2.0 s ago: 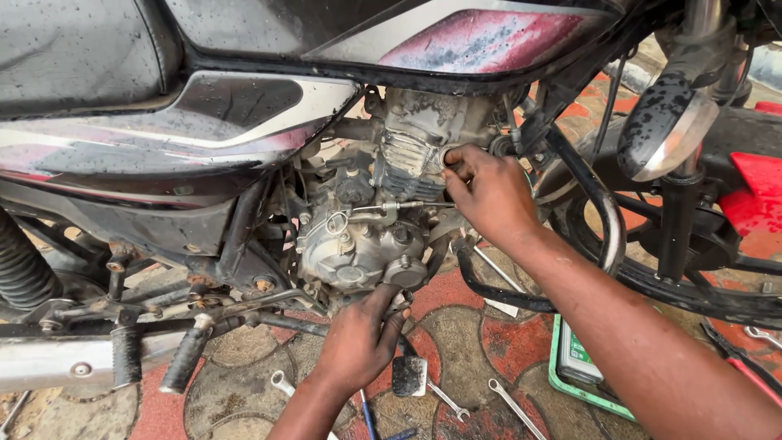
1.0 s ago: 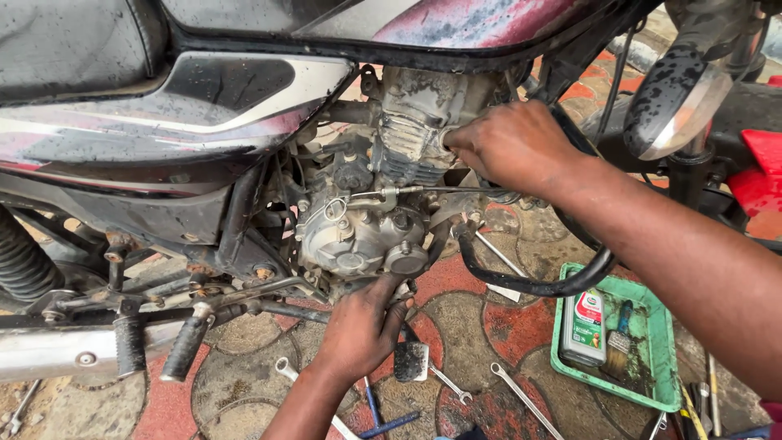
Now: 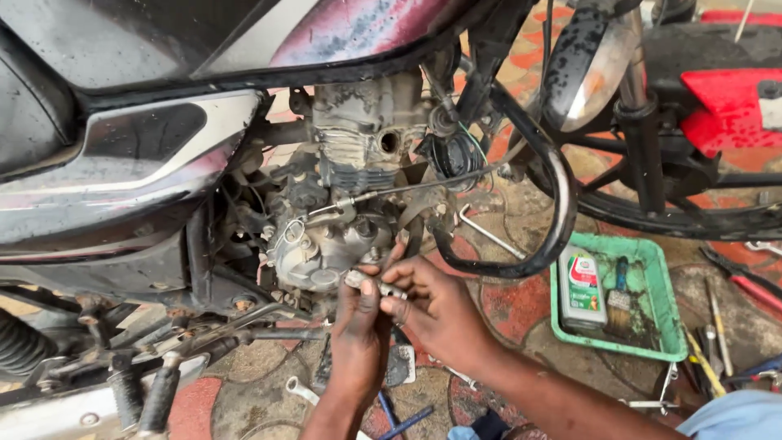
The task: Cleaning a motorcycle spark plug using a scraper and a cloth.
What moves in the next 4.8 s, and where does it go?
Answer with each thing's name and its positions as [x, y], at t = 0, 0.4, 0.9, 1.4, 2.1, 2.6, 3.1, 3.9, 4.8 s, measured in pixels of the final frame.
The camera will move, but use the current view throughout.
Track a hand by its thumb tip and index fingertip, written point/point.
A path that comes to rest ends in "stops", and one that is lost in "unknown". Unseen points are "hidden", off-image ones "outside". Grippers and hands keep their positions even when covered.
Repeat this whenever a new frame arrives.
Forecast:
metal spark plug socket: [375, 286] [421, 138] [400, 140] [390, 145] [392, 144] [408, 150] [465, 200] hidden [438, 366]
left hand: [360, 280]/[374, 267] [376, 289]/[366, 260] [374, 288]/[371, 267] [385, 295]/[383, 278] [385, 298]/[385, 287] [392, 303]/[389, 292] [389, 303]/[387, 291] [390, 306]/[390, 293] [415, 305]/[407, 278]
right hand: [384, 307]/[386, 281] [433, 154]/[436, 127] [408, 152]/[413, 129] [394, 155]/[401, 137] [395, 149]/[404, 142] [430, 154]/[438, 149] [472, 152]/[469, 142] [406, 147]/[407, 139] [453, 284]/[459, 302]

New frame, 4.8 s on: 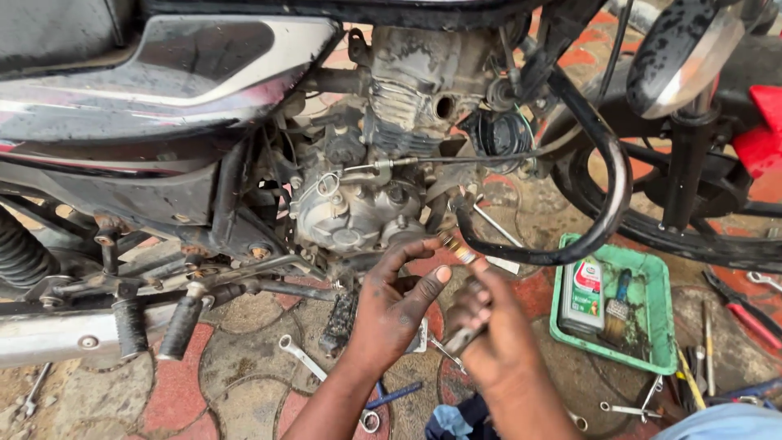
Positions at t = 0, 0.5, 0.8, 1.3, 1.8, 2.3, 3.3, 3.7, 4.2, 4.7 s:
spark plug: [458, 248] [432, 284] [440, 296] [442, 281] hidden hidden hidden hidden [469, 343] hidden
metal spark plug socket: [463, 339] [486, 363] [493, 381] [502, 409] stops
navy and light blue cloth: [458, 419] [458, 419] [458, 419] [472, 373] hidden hidden hidden hidden hidden hidden
left hand: [445, 277]/[438, 250] [428, 301]/[429, 285] [430, 307]/[429, 291] [435, 291]/[431, 275] [442, 320]/[449, 312] [456, 342]/[463, 335] [469, 345]/[469, 368] [478, 341]/[465, 346] [469, 324]/[461, 361] [480, 337]/[468, 350]
right hand: [482, 264]/[485, 283] [492, 320]/[489, 320] [485, 370]/[492, 358] [474, 350]/[469, 353] [493, 337]/[482, 284] [486, 321]/[486, 313] [484, 365]/[485, 329] [489, 324]/[495, 335] [511, 356]/[491, 316] [495, 327]/[485, 333]

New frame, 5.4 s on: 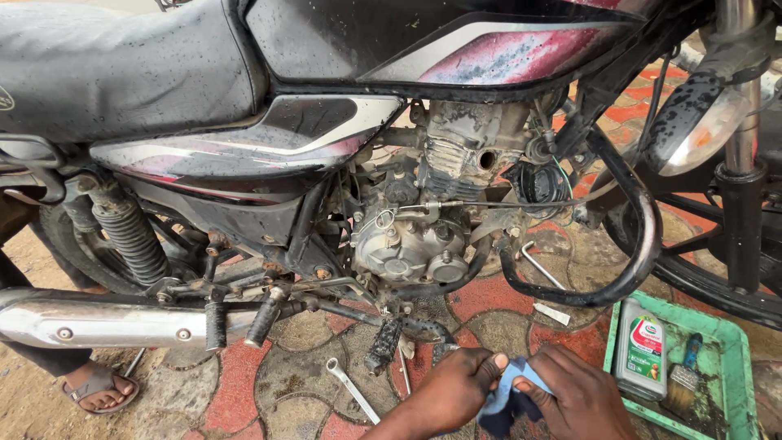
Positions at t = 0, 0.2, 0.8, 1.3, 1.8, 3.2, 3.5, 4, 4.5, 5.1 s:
spark plug: hidden hidden hidden hidden hidden [511, 359] [478, 320] [509, 354] [515, 362] [525, 373]
navy and light blue cloth: [513, 394] [517, 400] [518, 395] [522, 405] [515, 374] [527, 407] [528, 350] [490, 382] [512, 352] [492, 399]
left hand: [505, 359]/[494, 383] [507, 364]/[496, 380] [502, 364]/[492, 390] [509, 375]/[491, 379] [499, 358]/[486, 372] [501, 351]/[492, 362] [469, 315]/[479, 318] [499, 335]/[491, 350] [500, 369]/[513, 335] [505, 350]/[518, 353]
right hand: [516, 380]/[529, 363] [525, 370]/[524, 373] [519, 380]/[521, 375] [529, 389]/[519, 374] [521, 384]/[519, 364] [520, 349]/[528, 364] [565, 318]/[533, 316] [521, 359]/[515, 344] [526, 358]/[519, 357] [527, 384]/[520, 366]

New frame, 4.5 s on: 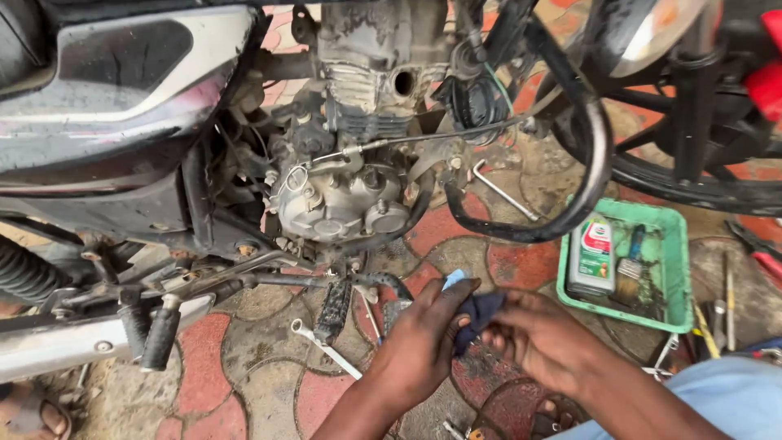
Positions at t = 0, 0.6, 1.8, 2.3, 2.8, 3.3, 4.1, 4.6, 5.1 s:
spark plug: [478, 316] [487, 330] [470, 324] [489, 298] hidden hidden [476, 310] [494, 328] [489, 314]
navy and light blue cloth: [472, 309] [469, 375] [473, 383] [468, 394] [469, 414] [534, 396] [464, 383] [490, 420] [488, 385]
left hand: [461, 329]/[472, 290] [465, 306]/[480, 305] [445, 298]/[458, 272] [473, 321]/[467, 280] [488, 328]/[477, 301] [494, 326]/[482, 306] [463, 322]/[460, 309] [470, 322]/[478, 317] [481, 333]/[467, 332]
right hand: [490, 305]/[483, 305] [491, 340]/[482, 324] [471, 331]/[476, 313] [494, 297]/[493, 320] [494, 295]/[488, 323] [497, 295]/[492, 322] [490, 299]/[486, 327] [498, 337]/[496, 315] [496, 298]/[502, 327]

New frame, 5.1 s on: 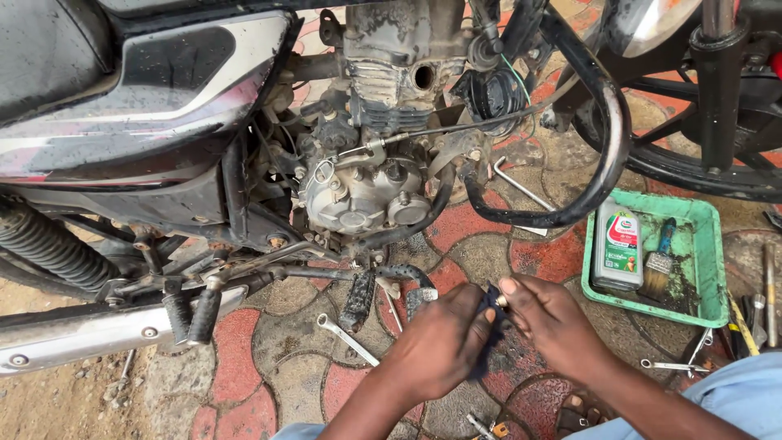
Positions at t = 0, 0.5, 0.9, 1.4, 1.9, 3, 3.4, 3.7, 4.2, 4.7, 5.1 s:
spark plug: [501, 301] [501, 295] [498, 302] [487, 291] [383, 246] [383, 223] [392, 231] [389, 221] [401, 240] [404, 242] [473, 270]
navy and light blue cloth: [486, 328] [487, 374] [472, 363] [501, 331] [520, 310] [552, 295] stops
orange scraper blade: [496, 431] [496, 431] [496, 431] [496, 431] [496, 431] [496, 431] [496, 431] [496, 431] outside [435, 418] [540, 361]
left hand: [492, 315]/[479, 316] [487, 302]/[491, 312] [463, 283]/[467, 294] [481, 300]/[481, 284] [387, 261]/[394, 242] [390, 238]/[381, 211] [401, 240]/[388, 219] [393, 239]/[389, 212] [411, 246]/[402, 226] [421, 249]/[405, 230] [482, 282]/[468, 258]
right hand: [508, 285]/[514, 314] [509, 295]/[517, 313] [514, 289]/[520, 315] [499, 282]/[504, 300] [526, 291]/[517, 282] [475, 376]/[477, 371] [468, 433]/[468, 424] [494, 407]/[492, 403] outside/[481, 436] [461, 434]/[455, 419] [549, 379]/[536, 357]

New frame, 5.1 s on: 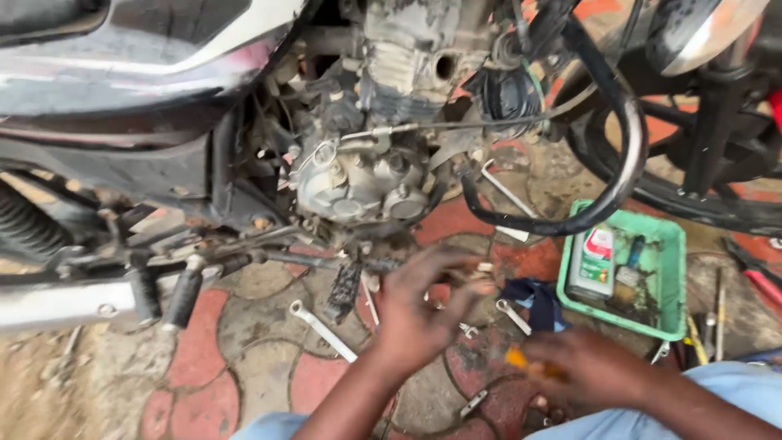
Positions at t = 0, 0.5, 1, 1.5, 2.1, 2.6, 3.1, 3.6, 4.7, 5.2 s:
spark plug: [479, 270] [543, 258] [482, 254] [491, 265] [486, 247] [358, 190] [344, 191] hidden hidden hidden
navy and light blue cloth: [535, 303] [535, 303] [535, 303] [535, 303] [535, 303] [535, 303] [535, 303] [535, 303] [487, 236] [466, 256]
orange scraper blade: [528, 362] [516, 347] [513, 289] [529, 280] [533, 291] [493, 314] [502, 274] [482, 243] [432, 207] [471, 202]
left hand: [487, 282]/[475, 258] [551, 279]/[545, 252] [482, 264]/[479, 240] [503, 288]/[487, 258] [491, 273]/[476, 238] [367, 201]/[365, 182] [348, 196]/[342, 181] [465, 278]/[465, 276] [435, 252]/[434, 247] [438, 281]/[439, 258]
right hand: [531, 379]/[519, 357] [522, 367]/[510, 339] [509, 324]/[521, 309] [526, 294]/[518, 262] [531, 322]/[520, 278] [488, 351]/[481, 350] [502, 317]/[502, 323] [459, 299]/[448, 303] [521, 215]/[473, 219] [443, 231]/[442, 240]

